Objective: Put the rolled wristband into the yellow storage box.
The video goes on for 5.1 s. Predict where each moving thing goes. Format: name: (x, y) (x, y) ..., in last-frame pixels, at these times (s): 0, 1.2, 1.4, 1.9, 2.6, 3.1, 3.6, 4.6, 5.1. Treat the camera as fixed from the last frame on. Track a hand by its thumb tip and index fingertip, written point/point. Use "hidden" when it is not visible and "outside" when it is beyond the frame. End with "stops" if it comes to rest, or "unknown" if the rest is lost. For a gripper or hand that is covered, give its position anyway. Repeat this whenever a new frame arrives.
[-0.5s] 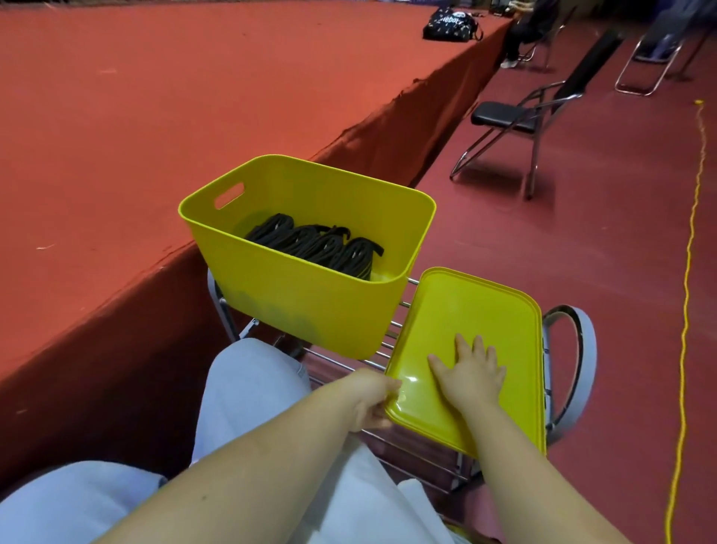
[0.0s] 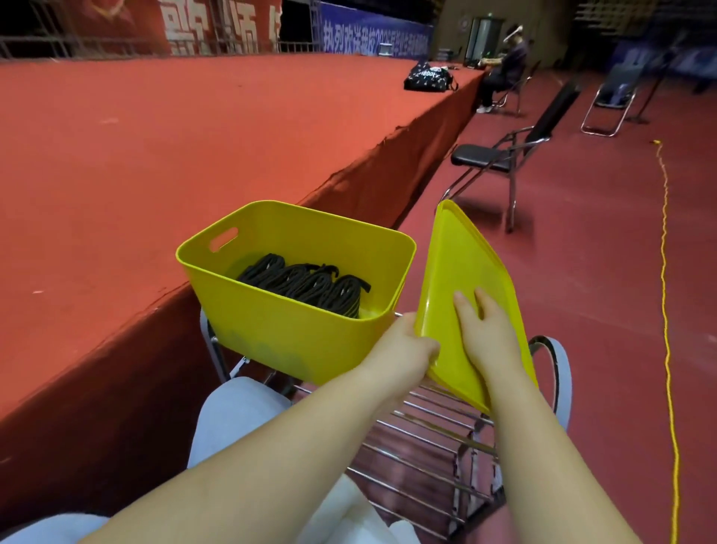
yellow plastic box lid: (473, 305) (42, 160) (83, 185) (290, 229) (304, 257) (307, 263) (317, 264) (308, 264) (309, 267)
left hand: (436, 348)/(451, 330) outside outside (207, 248)/(182, 242) (195, 240)/(188, 272) (185, 228)/(185, 241) (203, 228)/(187, 232) (182, 220)/(180, 219) (186, 227)/(187, 228)
right hand: (454, 293)/(475, 286) (146, 183)/(137, 165) (174, 200)/(175, 195) (385, 214)/(391, 205) (396, 248)/(420, 235) (281, 207)/(298, 202) (271, 203)/(285, 202) (264, 190)/(272, 197) (251, 195)/(262, 201)

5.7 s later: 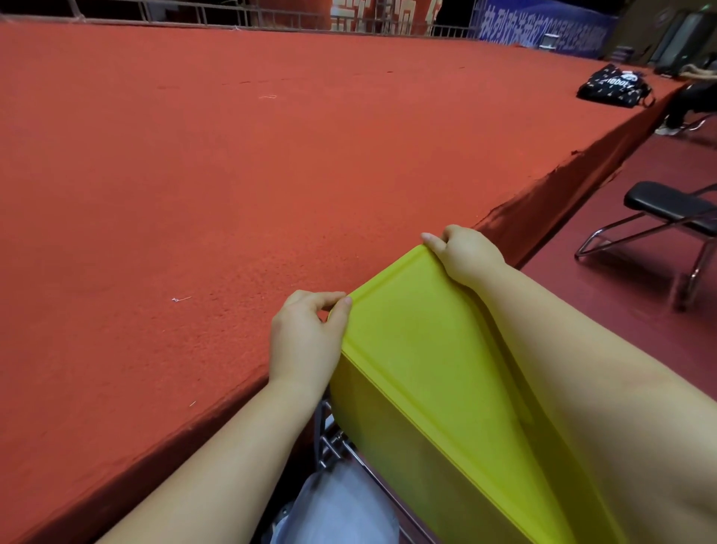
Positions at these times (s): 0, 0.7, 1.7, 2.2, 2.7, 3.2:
left hand: (343, 293)/(346, 291) (352, 296)/(341, 301) (351, 293)/(338, 305) (347, 295)/(346, 293) (353, 306)/(352, 298) outside/(584, 452)
right hand: (423, 231)/(445, 249) (408, 233)/(429, 254) (613, 428)/(673, 428) (660, 461)/(659, 428) (658, 471)/(652, 436) (620, 494)/(700, 471)

